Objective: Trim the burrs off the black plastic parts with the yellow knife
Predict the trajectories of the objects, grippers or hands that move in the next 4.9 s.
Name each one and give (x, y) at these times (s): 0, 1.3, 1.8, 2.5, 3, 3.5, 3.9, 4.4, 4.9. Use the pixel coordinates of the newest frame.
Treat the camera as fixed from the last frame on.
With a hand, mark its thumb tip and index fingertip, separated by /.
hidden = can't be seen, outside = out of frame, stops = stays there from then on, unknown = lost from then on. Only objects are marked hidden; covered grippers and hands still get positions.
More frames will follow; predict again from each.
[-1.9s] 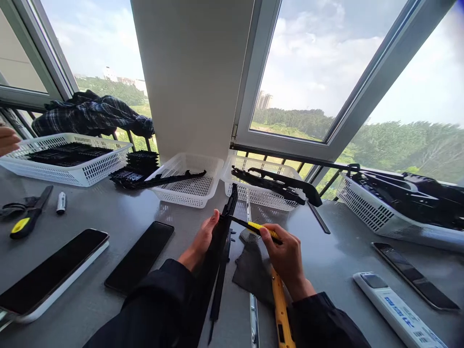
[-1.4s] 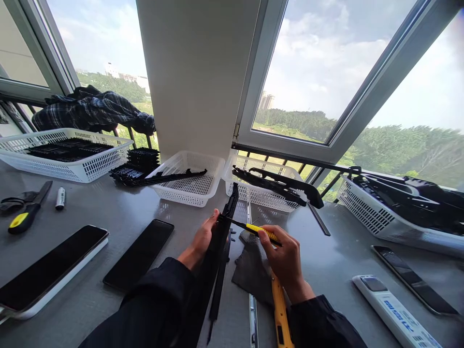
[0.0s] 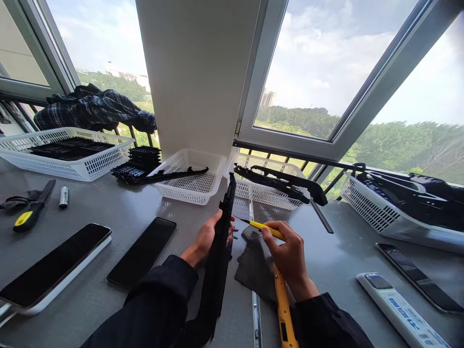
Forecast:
long black plastic part: (219, 251) (223, 231) (226, 222) (221, 239) (222, 239) (223, 236) (224, 233) (235, 236) (237, 235)
left hand: (224, 207)/(233, 222) (226, 212)/(233, 218) (227, 212)/(230, 215) (225, 212)/(234, 213) (226, 212)/(234, 213) (227, 213)/(237, 215) (227, 213)/(237, 214) (233, 218)/(236, 217) (235, 217)/(235, 216)

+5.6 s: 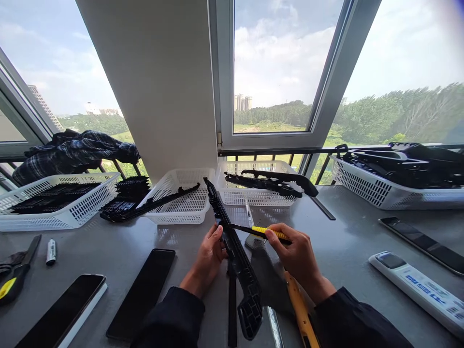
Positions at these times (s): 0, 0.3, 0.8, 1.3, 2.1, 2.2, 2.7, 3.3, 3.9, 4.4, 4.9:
long black plastic part: (233, 246) (228, 246) (224, 232) (224, 231) (226, 225) (224, 225) (224, 224) (230, 225) stops
slim yellow utility knife: (260, 231) (259, 230) (264, 229) (262, 233) (258, 236) (258, 238) (259, 245) (257, 239) (257, 236) (256, 236) (258, 231)
left hand: (225, 227)/(227, 229) (224, 224)/(231, 233) (218, 221)/(236, 228) (217, 219)/(235, 227) (219, 218)/(234, 236) (218, 217)/(233, 235) (217, 218)/(232, 234) (225, 224)/(237, 240) stops
right hand: (266, 230)/(266, 236) (265, 231)/(264, 234) (265, 230)/(265, 229) (264, 233)/(264, 235) (261, 235)/(262, 238) (260, 238)/(262, 240) (260, 243)/(262, 248) (261, 238)/(262, 241) (262, 235)/(262, 239) (262, 235)/(262, 239) (263, 231)/(264, 235)

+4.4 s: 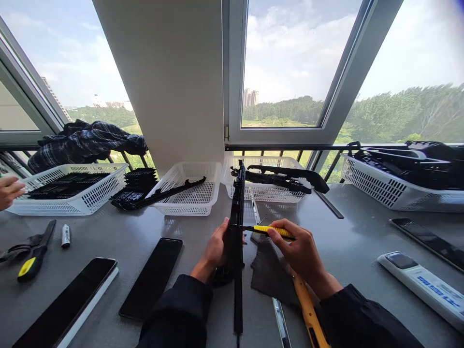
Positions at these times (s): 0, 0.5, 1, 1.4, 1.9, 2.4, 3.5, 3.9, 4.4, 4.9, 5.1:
long black plastic part: (235, 218) (236, 219) (235, 219) (235, 219) (236, 220) (237, 220) (234, 218) (233, 217) (237, 217) (240, 213) (241, 211)
left hand: (229, 215)/(242, 234) (230, 215)/(244, 231) (228, 214)/(243, 231) (228, 214)/(243, 231) (231, 215)/(242, 231) (234, 217)/(240, 234) (239, 219)/(232, 230) (234, 222)/(232, 229) (236, 227)/(232, 228) (239, 225)/(234, 226) (241, 226)/(237, 226)
right hand: (269, 228)/(269, 233) (270, 224)/(270, 229) (270, 228)/(271, 234) (269, 227)/(270, 232) (270, 230)/(271, 233) (270, 230)/(272, 233) (268, 234)/(264, 239) (267, 235)/(265, 238) (263, 238)/(263, 239) (265, 234)/(267, 237) (267, 231)/(268, 234)

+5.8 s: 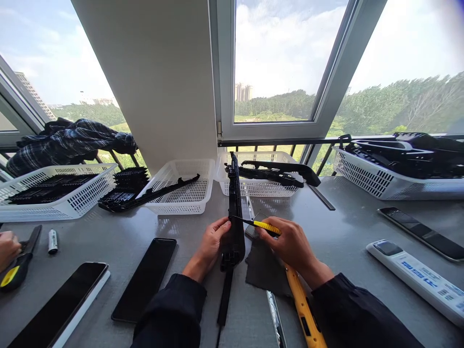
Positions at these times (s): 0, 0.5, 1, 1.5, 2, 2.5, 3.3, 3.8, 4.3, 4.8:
long black plastic part: (235, 206) (232, 202) (229, 202) (230, 198) (227, 197) (222, 194) (221, 194) (222, 193) (223, 197) (223, 198)
left hand: (236, 222)/(239, 221) (230, 217)/(229, 218) (227, 215)/(228, 216) (234, 222)/(236, 218) (232, 219)/(232, 216) (229, 218)/(229, 214) (227, 217)/(228, 214) (230, 217)/(229, 214) (236, 222)/(229, 208) (236, 222)/(229, 207)
right hand: (258, 227)/(260, 231) (257, 231)/(260, 236) (254, 233)/(262, 240) (257, 226)/(267, 235) (257, 228)/(270, 239) (257, 232)/(270, 241) (256, 232)/(272, 241) (258, 229)/(269, 239) stops

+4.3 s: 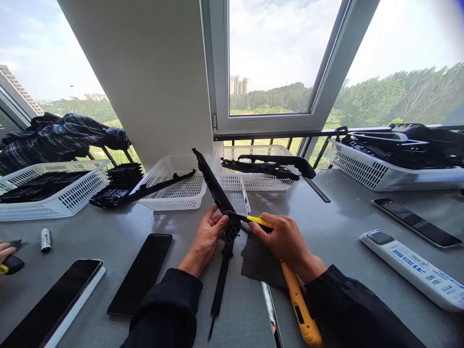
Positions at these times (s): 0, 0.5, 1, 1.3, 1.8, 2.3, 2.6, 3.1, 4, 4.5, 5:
left hand: (231, 216)/(225, 203) (231, 217)/(224, 202) (233, 218)/(228, 202) (232, 217)/(226, 202) (232, 217)/(226, 202) (224, 214)/(224, 200) (223, 214)/(229, 204) (222, 215)/(227, 203) (221, 212)/(228, 205) (220, 213)/(227, 203) (216, 212)/(221, 201)
right hand: (250, 223)/(261, 232) (250, 222)/(261, 233) (253, 218)/(262, 229) (249, 223)/(260, 234) (253, 217)/(264, 229) (246, 231)/(259, 240) stops

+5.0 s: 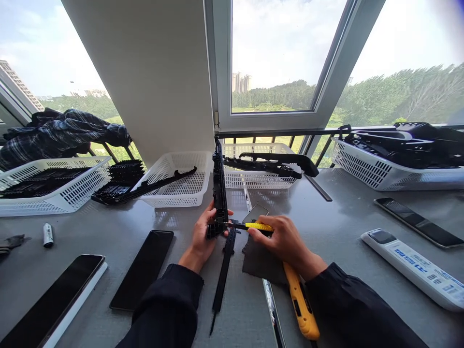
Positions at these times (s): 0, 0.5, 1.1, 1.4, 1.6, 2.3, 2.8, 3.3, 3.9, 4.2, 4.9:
slim yellow utility knife: (251, 225) (251, 227) (250, 230) (252, 227) (250, 226) (250, 227) (247, 229) (248, 234) (246, 236) (246, 234) (248, 232)
right hand: (248, 227)/(264, 238) (248, 227)/(255, 232) (248, 234)/(258, 236) (250, 230)/(258, 231) (248, 229)/(257, 229) (247, 227)/(257, 235) (244, 230)/(253, 236) (243, 234)/(252, 240) (242, 236)/(253, 243) (243, 236)/(253, 242) (244, 232)/(255, 241)

